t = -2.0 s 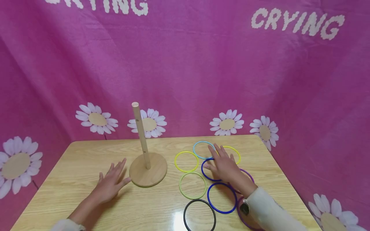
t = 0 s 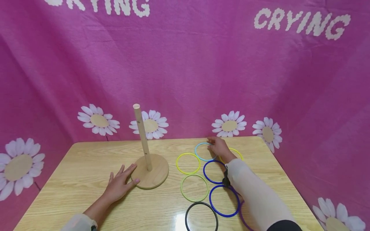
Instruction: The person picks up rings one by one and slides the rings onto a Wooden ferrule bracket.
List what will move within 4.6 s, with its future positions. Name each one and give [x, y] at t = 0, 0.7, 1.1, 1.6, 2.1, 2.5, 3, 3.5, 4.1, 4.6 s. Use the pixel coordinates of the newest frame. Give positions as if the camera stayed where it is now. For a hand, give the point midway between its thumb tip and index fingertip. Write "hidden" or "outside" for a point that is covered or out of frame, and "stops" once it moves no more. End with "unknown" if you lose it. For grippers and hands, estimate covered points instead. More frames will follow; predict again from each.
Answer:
light blue ring: [205, 152] [205, 152] [205, 152] [205, 151] [203, 146] [199, 141] [189, 132] [181, 123] [161, 106] [149, 111]
right hand: [209, 141] [209, 143] [210, 143] [210, 142] [208, 137] [204, 132] [196, 125] [187, 115] [172, 98] [160, 102]

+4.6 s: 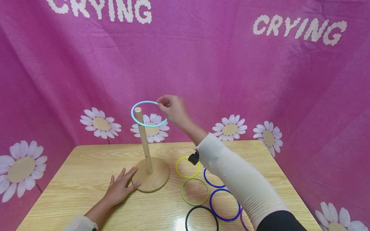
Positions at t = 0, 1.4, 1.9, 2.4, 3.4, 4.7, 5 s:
light blue ring: [150, 114] [154, 159] [153, 168] [153, 172] stops
right hand: [161, 105] [165, 146] [164, 156] [163, 159] [167, 156] [192, 154] [192, 156]

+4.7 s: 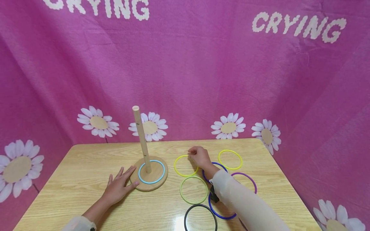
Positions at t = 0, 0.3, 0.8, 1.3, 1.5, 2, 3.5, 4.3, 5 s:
yellow ring: [186, 166] [186, 166] [186, 166] [186, 164] [185, 163] [181, 156] [160, 110] [145, 126] [148, 148]
right hand: [191, 152] [191, 155] [191, 154] [192, 153] [192, 153] [189, 146] [170, 104] [158, 115] [160, 137]

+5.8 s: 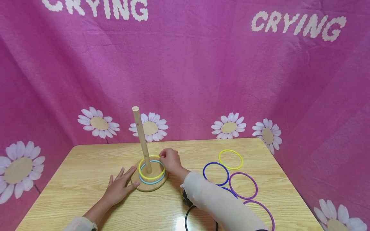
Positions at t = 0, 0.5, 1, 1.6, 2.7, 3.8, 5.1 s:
right hand: [165, 156] [165, 159] [164, 160] [167, 156] [194, 150] [235, 145] [237, 151]

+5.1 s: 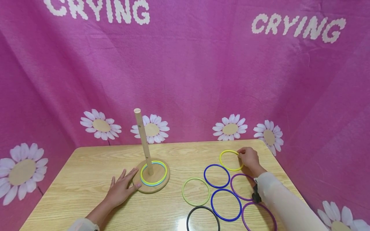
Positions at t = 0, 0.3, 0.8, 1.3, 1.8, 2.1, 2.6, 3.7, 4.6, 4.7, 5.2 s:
yellow ring: [232, 160] [231, 159] [223, 153] [206, 145] [185, 134] [173, 126] [155, 113] [151, 142] [155, 161] [155, 164] [155, 170]
right hand: [238, 152] [238, 152] [231, 147] [214, 139] [194, 128] [183, 120] [167, 107] [164, 132] [168, 150] [169, 153] [168, 160]

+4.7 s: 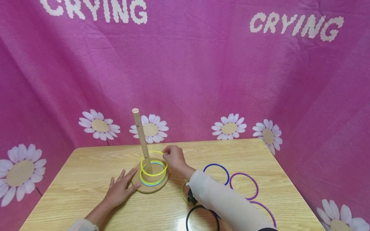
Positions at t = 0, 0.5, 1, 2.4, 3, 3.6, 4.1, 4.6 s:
yellow ring: [154, 164] [154, 170] stops
light green ring: [195, 192] [195, 192] [195, 192] [195, 192] [195, 192] [195, 191] [191, 188] [186, 185]
right hand: [168, 152] [167, 160] [166, 162] [187, 164] [191, 172] [192, 174] [191, 173] [191, 170]

